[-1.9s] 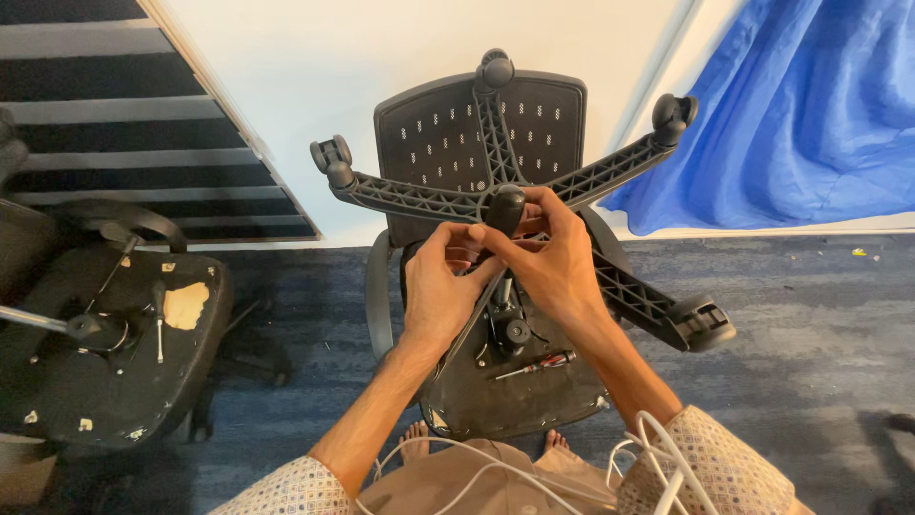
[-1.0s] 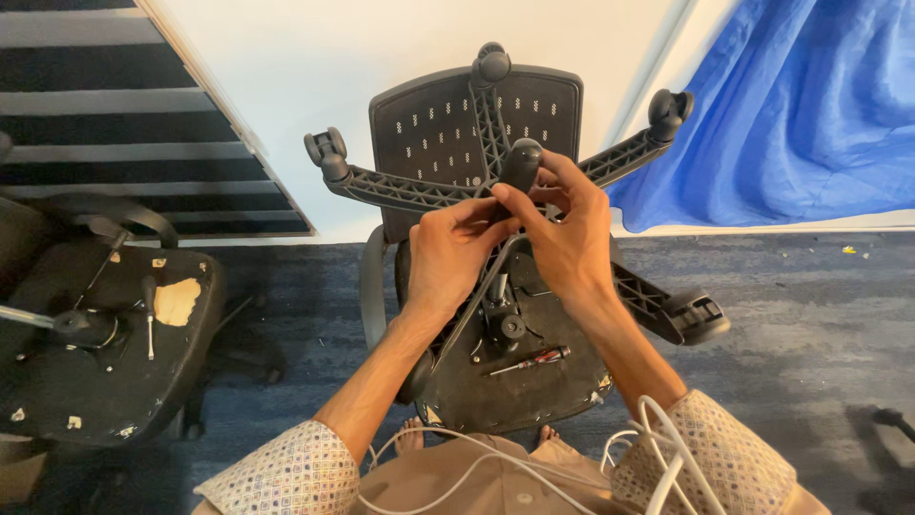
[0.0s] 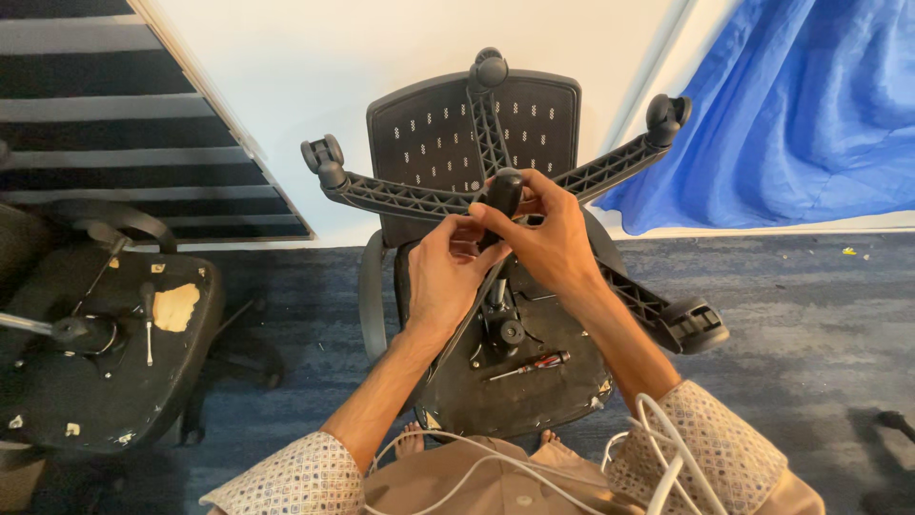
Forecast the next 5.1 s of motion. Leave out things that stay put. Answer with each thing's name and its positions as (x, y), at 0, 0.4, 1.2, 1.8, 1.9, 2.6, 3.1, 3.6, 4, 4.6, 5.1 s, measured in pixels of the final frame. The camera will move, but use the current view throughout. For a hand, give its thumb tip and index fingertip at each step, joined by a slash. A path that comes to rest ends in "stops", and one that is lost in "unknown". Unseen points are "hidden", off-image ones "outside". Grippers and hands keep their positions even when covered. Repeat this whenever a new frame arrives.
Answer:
left hand: (506, 243)/(483, 228) (508, 246)/(489, 219) (513, 243)/(498, 218) (510, 250)/(487, 228) (509, 242)/(491, 221) (514, 252)/(487, 211) (508, 250)/(486, 230) (507, 245)/(488, 223) (507, 247)/(481, 224) (501, 237)/(489, 218) (504, 238)/(497, 212)
right hand: (482, 215)/(494, 192) (491, 212)/(500, 178) (499, 207)/(502, 168) (486, 217)/(498, 194) (486, 213)/(501, 187) (489, 221)/(497, 187) (483, 224)/(499, 200) (486, 222)/(503, 199) (483, 226)/(496, 202) (493, 210)/(503, 178) (497, 207)/(503, 172)

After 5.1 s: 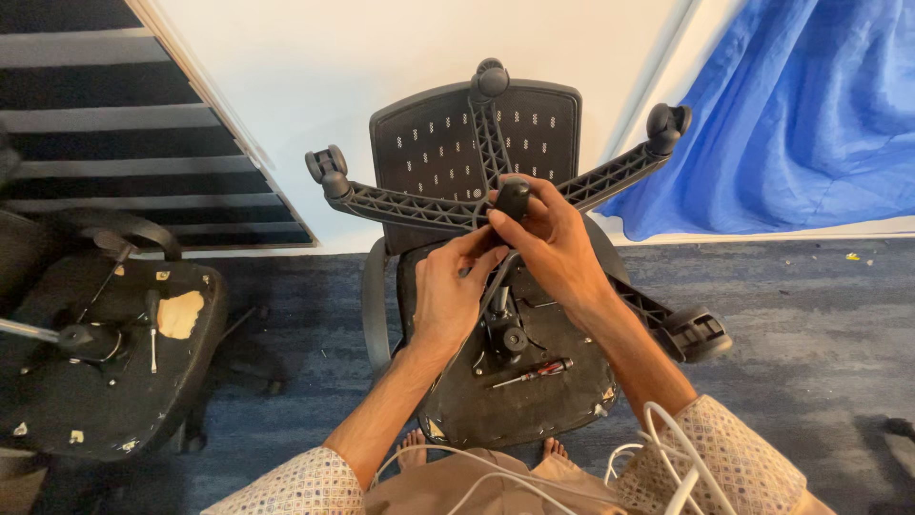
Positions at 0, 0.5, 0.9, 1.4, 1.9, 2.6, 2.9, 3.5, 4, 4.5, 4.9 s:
left hand: (503, 246)/(496, 221) (500, 244)/(493, 225) (507, 249)/(498, 232) (500, 244)/(494, 223) (503, 240)/(480, 207) (509, 256)/(480, 223) (510, 250)/(488, 218) (504, 254)/(478, 226) (505, 253)/(484, 233) (505, 250)/(494, 230) (503, 255)/(484, 235)
right hand: (495, 216)/(501, 181) (502, 214)/(507, 172) (497, 212)/(501, 182) (496, 210)/(500, 173) (493, 210)/(493, 176) (482, 226)/(494, 205) (493, 211)/(497, 173) (486, 224)/(503, 202) (485, 226)/(504, 203) (488, 218)/(504, 186) (484, 227)/(498, 198)

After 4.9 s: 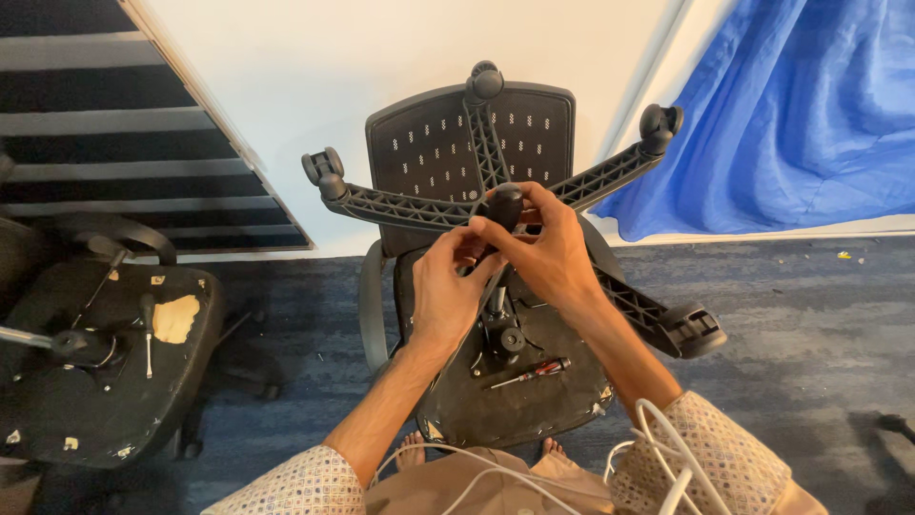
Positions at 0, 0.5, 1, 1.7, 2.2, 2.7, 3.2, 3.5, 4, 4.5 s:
left hand: (500, 254)/(482, 235) (500, 247)/(488, 226) (496, 245)/(491, 225) (497, 242)/(485, 222) (499, 248)/(479, 225) (500, 241)/(485, 229) (499, 251)/(482, 229) (505, 246)/(485, 232) (500, 259)/(493, 245) (472, 333)/(458, 325)
right hand: (482, 226)/(495, 198) (489, 218)/(502, 189) (490, 218)/(494, 190) (485, 226)/(502, 181) (481, 224)/(497, 193) (484, 221)/(503, 195) (478, 225)/(500, 207) (476, 221)/(483, 195) (481, 216)/(497, 176) (484, 207)/(488, 169)

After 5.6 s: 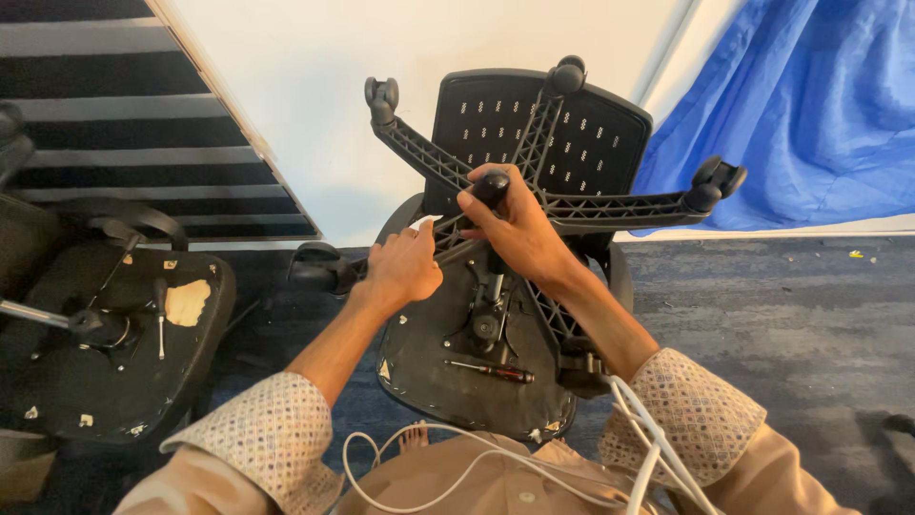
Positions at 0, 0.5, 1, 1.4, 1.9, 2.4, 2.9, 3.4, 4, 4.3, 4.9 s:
black-handled screwdriver: (488, 193) (476, 203) (482, 195) (501, 194) (513, 202) (508, 214) (511, 214) (511, 203) (512, 204) (513, 211) (508, 200)
black five-star chair base with casters: (512, 209) (510, 217) (503, 214) (498, 213) (496, 216) (494, 213) (493, 212) (479, 210) (470, 215) stops
black office chair with perforated backrest: (508, 269) (508, 275) (502, 274) (494, 271) (484, 274) (479, 275) (472, 271) (454, 269) (447, 274) stops
left hand: (431, 265)/(425, 225) (427, 276)/(396, 247) (456, 299)/(414, 289) (492, 299)/(491, 329) (492, 301)/(482, 268) (433, 229)/(424, 195) (428, 255)/(388, 256) (434, 267)/(400, 250) (517, 262)/(515, 243) (523, 259)/(513, 231) (526, 256)/(509, 235)
right hand: (462, 200)/(469, 178) (448, 219)/(462, 197) (467, 217)/(461, 169) (469, 203)/(483, 183) (479, 224)/(500, 194) (478, 239)/(495, 202) (493, 239)/(507, 196) (500, 229)/(506, 193) (496, 224)/(500, 176) (486, 233)/(519, 190) (488, 216)/(522, 177)

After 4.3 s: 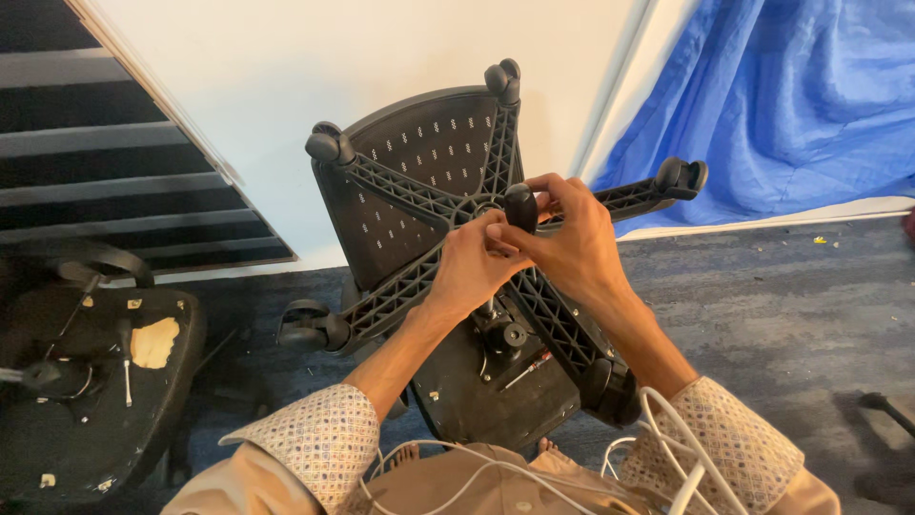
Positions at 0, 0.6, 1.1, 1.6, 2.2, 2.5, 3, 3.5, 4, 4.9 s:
black-handled screwdriver: (520, 212) (515, 202) (527, 212) (518, 210) (519, 208) (507, 210) (513, 218) (532, 209) (540, 186) (538, 215)
left hand: (533, 258)/(519, 232) (534, 256)/(514, 236) (536, 260)/(519, 245) (533, 257)/(516, 236) (529, 252)/(514, 233) (532, 259)/(522, 222) (535, 263)/(518, 221) (534, 263)/(517, 210) (542, 255)/(525, 230) (531, 255)/(521, 235)
right hand: (498, 235)/(525, 192) (500, 218)/(529, 178) (500, 235)/(520, 208) (498, 235)/(519, 191) (497, 232)/(527, 191) (504, 233)/(510, 177) (499, 236)/(503, 198) (522, 231)/(523, 189) (514, 204)/(531, 163) (504, 229)/(524, 205)

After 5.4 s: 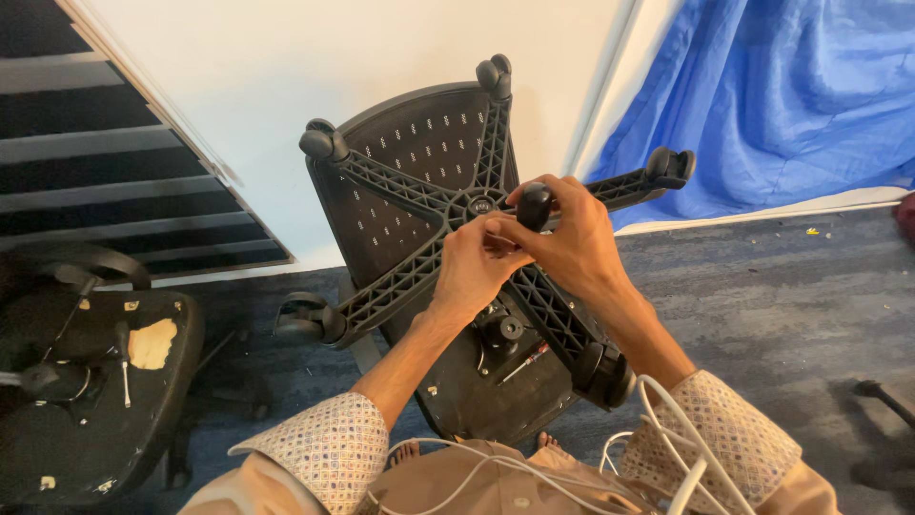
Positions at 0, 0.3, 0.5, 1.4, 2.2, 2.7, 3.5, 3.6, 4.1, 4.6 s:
black-handled screwdriver: (533, 209) (532, 202) (538, 211) (518, 208) (514, 199) (517, 203) (523, 209) (524, 205) (539, 207) (527, 205)
left hand: (532, 252)/(515, 225) (533, 246)/(525, 223) (537, 254)/(523, 220) (532, 249)/(512, 204) (524, 243)/(516, 217) (526, 243)/(522, 222) (532, 252)/(512, 238) (531, 249)/(517, 234) (536, 250)/(529, 231) (529, 247)/(523, 227)
right hand: (499, 227)/(523, 200) (507, 218)/(511, 177) (507, 222)/(523, 198) (504, 223)/(513, 188) (504, 219)/(507, 173) (503, 220)/(509, 177) (494, 229)/(528, 188) (495, 225)/(528, 182) (508, 220)/(534, 194) (499, 223)/(521, 198)

